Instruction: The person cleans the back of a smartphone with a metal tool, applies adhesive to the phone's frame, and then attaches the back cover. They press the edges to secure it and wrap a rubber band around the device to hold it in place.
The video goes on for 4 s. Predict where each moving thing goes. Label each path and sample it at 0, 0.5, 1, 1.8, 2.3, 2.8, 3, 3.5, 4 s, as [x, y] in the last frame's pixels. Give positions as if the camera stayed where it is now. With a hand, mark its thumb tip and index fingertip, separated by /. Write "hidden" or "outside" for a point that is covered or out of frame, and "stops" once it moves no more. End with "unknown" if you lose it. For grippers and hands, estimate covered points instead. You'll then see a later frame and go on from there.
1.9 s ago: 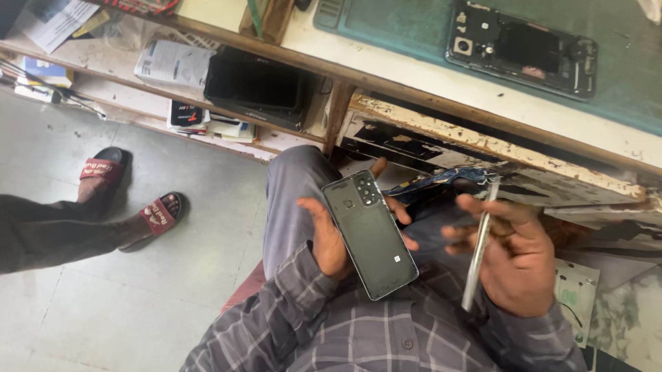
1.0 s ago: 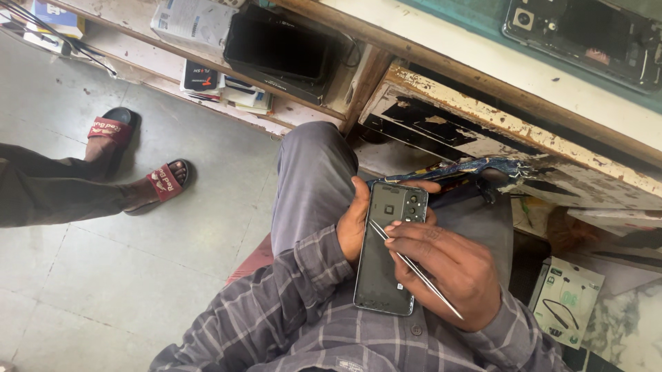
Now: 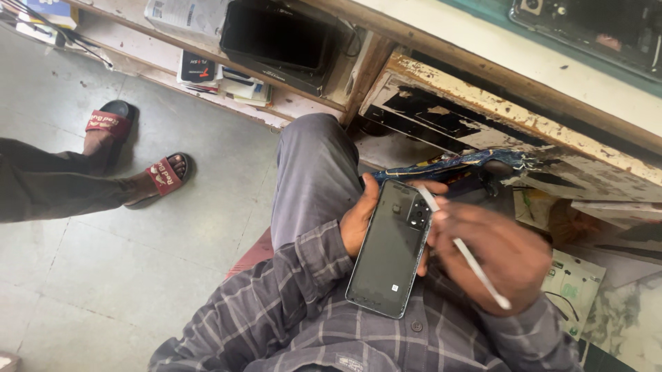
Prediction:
metal tweezers: [461, 247] [418, 289] [409, 288] [410, 300] [411, 300] [427, 294] [421, 295] [412, 300] [426, 289]
left hand: [361, 170]/[441, 193] [363, 167]/[434, 192] [369, 166]/[437, 192] [379, 168]/[440, 200] [384, 169]/[443, 197] [384, 170]/[442, 196] [386, 170]/[444, 196] [395, 175]/[446, 200] [394, 177]/[443, 202]
right hand: [437, 231]/[445, 222] [397, 279]/[391, 264] [387, 277]/[383, 262] [392, 290]/[385, 269] [390, 283]/[389, 266] [399, 278]/[402, 265] [393, 282]/[395, 267] [391, 287]/[390, 267] [403, 274]/[404, 256]

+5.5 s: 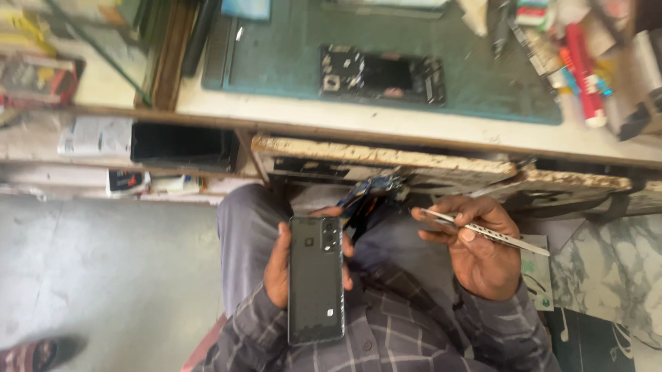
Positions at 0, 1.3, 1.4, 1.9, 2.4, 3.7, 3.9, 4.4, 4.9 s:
black phone back cover: [316, 279] [380, 212] [374, 218] [379, 228] [382, 225] [303, 193] [308, 188] hidden hidden
metal tweezers: [486, 232] [533, 88] stops
opened smartphone with exposed internals: [381, 76] [381, 76] [381, 76] [381, 76] [381, 76] [392, 78] [394, 71] [570, 20] hidden
left hand: [277, 222]/[336, 211] [319, 182]/[350, 128] [330, 181]/[355, 132] [342, 215]/[352, 206] [342, 216]/[352, 202] [252, 188]/[259, 164] [262, 184]/[269, 158] [488, 179]/[502, 5] outside
right hand: [467, 228]/[460, 220] [437, 240]/[412, 216] [420, 239]/[400, 234] [428, 234]/[412, 242] [424, 224]/[414, 235] [399, 119]/[390, 52] [402, 109]/[404, 51] [565, 50]/[551, 15] outside

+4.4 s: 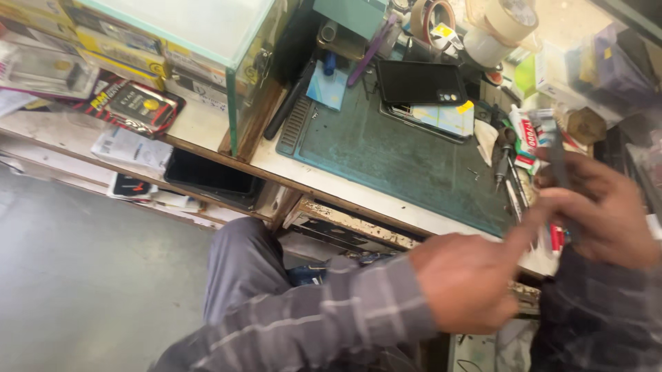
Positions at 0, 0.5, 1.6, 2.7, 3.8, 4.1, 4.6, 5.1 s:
left hand: [504, 294]/[538, 179] outside outside outside outside outside outside [558, 343]/[612, 244]
right hand: [552, 196]/[544, 163] outside outside [661, 236]/outside [650, 235]/[653, 214] [647, 239]/[651, 217] [646, 241]/[650, 218] [609, 229]/[610, 186]

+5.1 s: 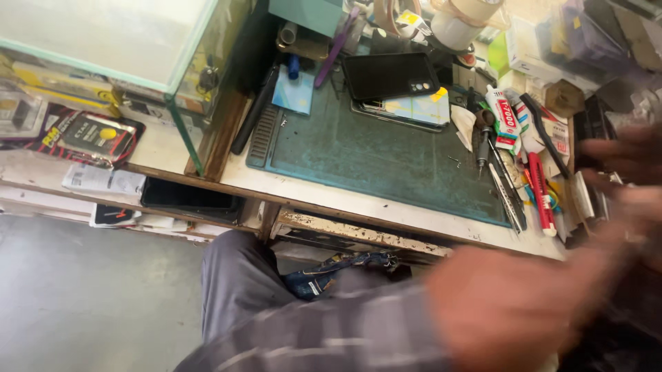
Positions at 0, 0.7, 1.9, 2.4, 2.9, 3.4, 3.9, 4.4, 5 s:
black phone back cover: hidden [340, 292] [404, 213] [426, 133] [409, 120] [404, 121] stops
white and red adhesive tube: [504, 119] [504, 119] [504, 119] [504, 119] [504, 119] [504, 119] [512, 106] [420, 290] [403, 291]
small white tube cap: [489, 89] [489, 89] [489, 89] [489, 89] [489, 89] [489, 89] [491, 88] [375, 282] [355, 289]
left hand: [536, 328]/[582, 224] [308, 276]/[288, 196] [381, 217]/[352, 151] [355, 145]/[353, 98] [355, 154]/[352, 114] [355, 154]/[354, 124] [356, 154]/[355, 128] [404, 306]/[404, 255] [370, 296]/[369, 278]
right hand: [588, 205]/[588, 161] [406, 213]/[404, 154] [439, 258]/[458, 189] [454, 172]/[476, 118] [433, 155]/[451, 105] [432, 158]/[446, 110] [500, 118]/[525, 103] [457, 305]/[426, 277] [422, 297]/[417, 277]

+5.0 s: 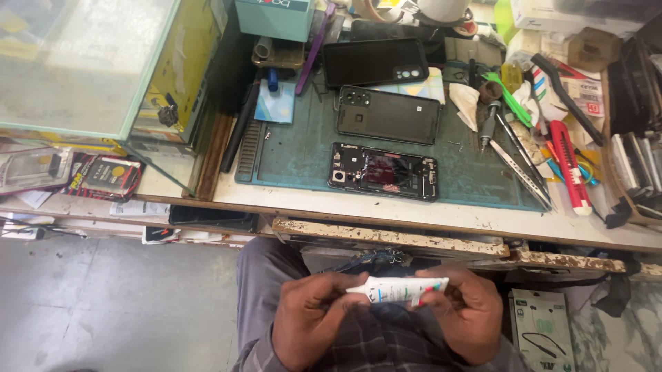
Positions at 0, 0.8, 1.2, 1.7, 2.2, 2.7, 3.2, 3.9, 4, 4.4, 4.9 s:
white and red adhesive tube: [403, 290] [395, 292] [389, 281] [433, 238] [379, 201] [367, 199] [367, 201] [375, 202] [377, 202] [387, 204] [396, 203]
small white tube cap: [356, 290] [346, 287] [337, 274] [279, 221] [295, 219] [292, 217] [294, 217] stops
left hand: [363, 298]/[364, 280] [355, 278]/[336, 289] [342, 270]/[327, 282] [300, 224]/[292, 230] [323, 223]/[312, 219] [323, 224]/[308, 225] [321, 222]/[310, 224] stops
right hand: [426, 296]/[422, 274] [410, 308]/[403, 280] [408, 298]/[403, 272] [453, 248]/[448, 225] [394, 208]/[403, 189] [384, 207]/[391, 188] [384, 208]/[389, 189] [392, 208]/[395, 189] [393, 207]/[396, 188] [400, 209]/[406, 192] [409, 209]/[415, 193]

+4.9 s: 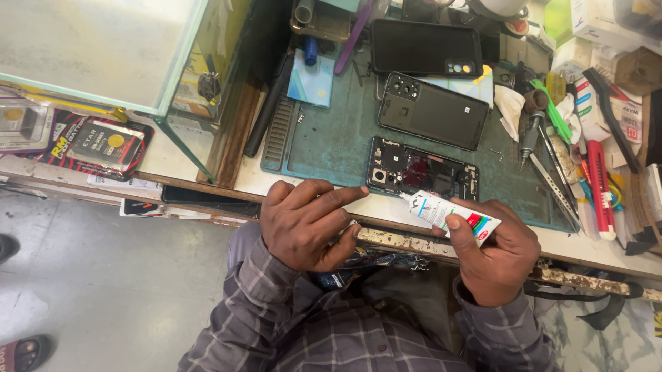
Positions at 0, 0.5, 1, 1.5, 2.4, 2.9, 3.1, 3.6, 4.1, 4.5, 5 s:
white and red adhesive tube: [453, 216] [456, 216] [466, 220] [468, 221] [479, 224] [477, 225] [482, 227] [487, 229] [496, 231] [505, 234] [514, 239]
right hand: [451, 218]/[457, 201] [454, 219]/[460, 202] [465, 222]/[470, 206] [466, 220]/[470, 205] [479, 225]/[480, 209] [476, 225]/[478, 210] [481, 226]/[483, 212] [485, 228]/[487, 215] [497, 230]/[496, 217] [507, 234]/[508, 221] [515, 237]/[513, 227]

